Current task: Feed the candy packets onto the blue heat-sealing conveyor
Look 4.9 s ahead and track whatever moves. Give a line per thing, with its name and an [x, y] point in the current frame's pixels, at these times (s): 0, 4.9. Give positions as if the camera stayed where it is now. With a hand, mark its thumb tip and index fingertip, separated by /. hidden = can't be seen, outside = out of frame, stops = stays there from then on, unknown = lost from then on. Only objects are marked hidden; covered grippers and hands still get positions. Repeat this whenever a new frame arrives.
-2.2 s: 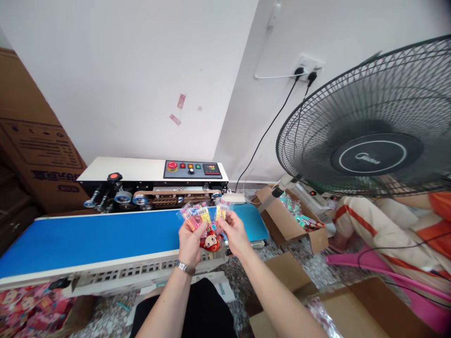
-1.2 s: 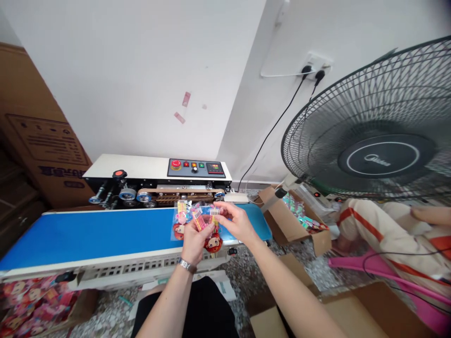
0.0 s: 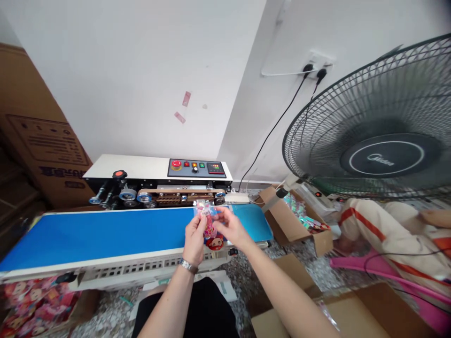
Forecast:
left hand: [207, 215]/[210, 215] outside
right hand: [214, 220]/[213, 209] outside

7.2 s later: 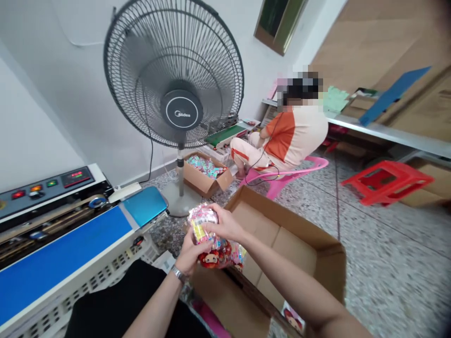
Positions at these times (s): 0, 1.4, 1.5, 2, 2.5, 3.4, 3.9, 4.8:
thick stack of candy packets: [206, 235] [136, 244] [135, 245] [108, 247] [120, 251] [144, 211] [123, 219] [88, 240]
left hand: [212, 241]/[206, 222] [138, 249]/[139, 234] [121, 244]/[131, 231] [97, 246]/[103, 234] [106, 254]/[111, 237] [143, 220]/[138, 208] [125, 225]/[121, 210] [84, 235]/[85, 227]
right hand: [203, 225]/[204, 208] [136, 241]/[146, 222] [137, 240]/[147, 221] [152, 225]/[160, 212] [116, 244]/[131, 211] [141, 217]/[144, 200] [119, 220]/[122, 202] [107, 218]/[109, 214]

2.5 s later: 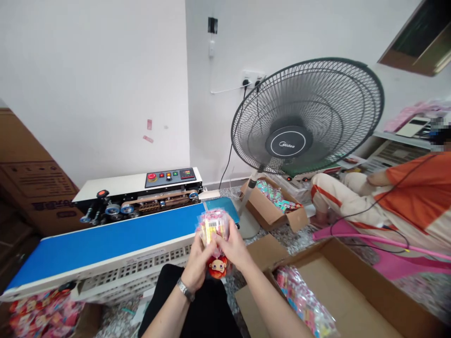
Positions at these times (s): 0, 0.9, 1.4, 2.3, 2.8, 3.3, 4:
thick stack of candy packets: [215, 241] [223, 216] [214, 216] [189, 220] [188, 221] [186, 221] [184, 223]
pink cartoon candy packet: hidden hidden hidden [199, 216] [198, 223] [197, 222] [207, 209]
left hand: [211, 239]/[211, 226] [220, 224]/[217, 211] [216, 222]/[212, 208] [191, 216]/[189, 210] [195, 221]/[189, 211] [193, 220]/[187, 211] [185, 217]/[181, 213]
right hand: [214, 234]/[223, 213] [221, 220]/[224, 206] [213, 216]/[214, 202] [202, 209]/[202, 207] [200, 210]/[198, 201] [201, 207]/[203, 199] [208, 202]/[208, 201]

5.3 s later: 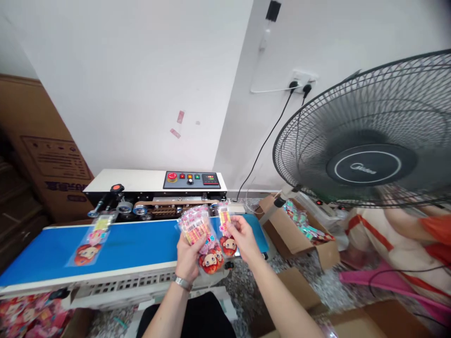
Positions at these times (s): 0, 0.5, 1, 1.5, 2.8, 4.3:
pink cartoon candy packet: [227, 232] [224, 229] [174, 234] [174, 234] hidden hidden
right hand: [226, 223]/[227, 221] [222, 217]/[225, 215] [211, 236]/[212, 226] [215, 232]/[219, 229] [220, 216]/[216, 220] [236, 213]/[234, 214]

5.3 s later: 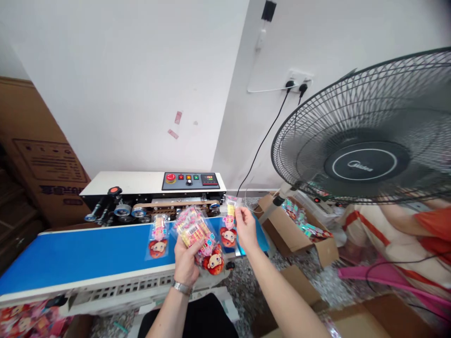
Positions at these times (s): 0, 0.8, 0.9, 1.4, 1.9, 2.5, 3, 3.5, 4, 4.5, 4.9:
thick stack of candy packets: [199, 240] [202, 241] [199, 239] [202, 242] [208, 253] [203, 247] [203, 245] stops
pink cartoon candy packet: [230, 225] [179, 235] [172, 236] [172, 236] [172, 236] hidden hidden hidden hidden hidden hidden
pink cartoon candy packet: hidden [214, 240] [216, 240] [229, 226] hidden hidden hidden hidden hidden hidden hidden
pink cartoon candy packet: hidden hidden hidden hidden hidden [217, 229] [231, 227] [189, 231] [130, 236] [130, 236] hidden
pink cartoon candy packet: hidden hidden hidden hidden hidden hidden hidden hidden [216, 232] [217, 232] [231, 228]
left hand: [203, 238]/[194, 228] [208, 239]/[198, 226] [207, 238]/[196, 226] [208, 241]/[200, 229] [213, 254]/[211, 238] [208, 243]/[206, 232] [209, 242]/[203, 232] [212, 242]/[203, 228] [211, 242]/[200, 229] [211, 243]/[201, 230] [209, 239]/[200, 230]
right hand: [236, 210]/[233, 213] [216, 219]/[216, 224] [218, 218]/[216, 220] [232, 215]/[234, 214] [222, 226]/[220, 218] [220, 231]/[220, 222] [234, 217]/[233, 214] [212, 225]/[214, 228] [218, 222]/[219, 212] [219, 224]/[220, 217] [231, 215]/[233, 211]

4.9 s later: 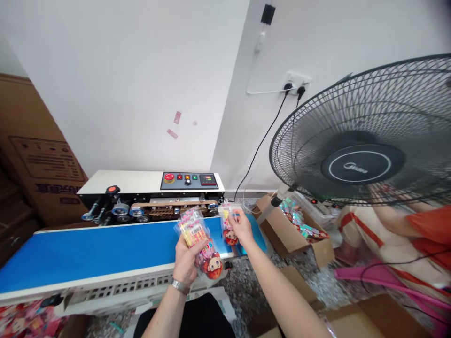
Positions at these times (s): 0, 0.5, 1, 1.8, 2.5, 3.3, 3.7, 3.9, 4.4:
pink cartoon candy packet: [229, 227] [186, 233] [126, 240] hidden hidden hidden hidden hidden hidden
pink cartoon candy packet: hidden [212, 245] [227, 225] [152, 236] [152, 236] hidden hidden hidden hidden
pink cartoon candy packet: hidden hidden hidden [230, 225] [168, 235] [168, 235] hidden hidden hidden
pink cartoon candy packet: hidden hidden hidden hidden hidden [215, 255] [228, 231] [231, 228] hidden
right hand: [229, 214]/[231, 211] [207, 244]/[208, 220] [223, 219]/[228, 214] [229, 216]/[230, 215] [208, 241]/[210, 219] [213, 234]/[209, 225] [230, 219]/[230, 220] [230, 214]/[231, 215] [211, 222]/[211, 226]

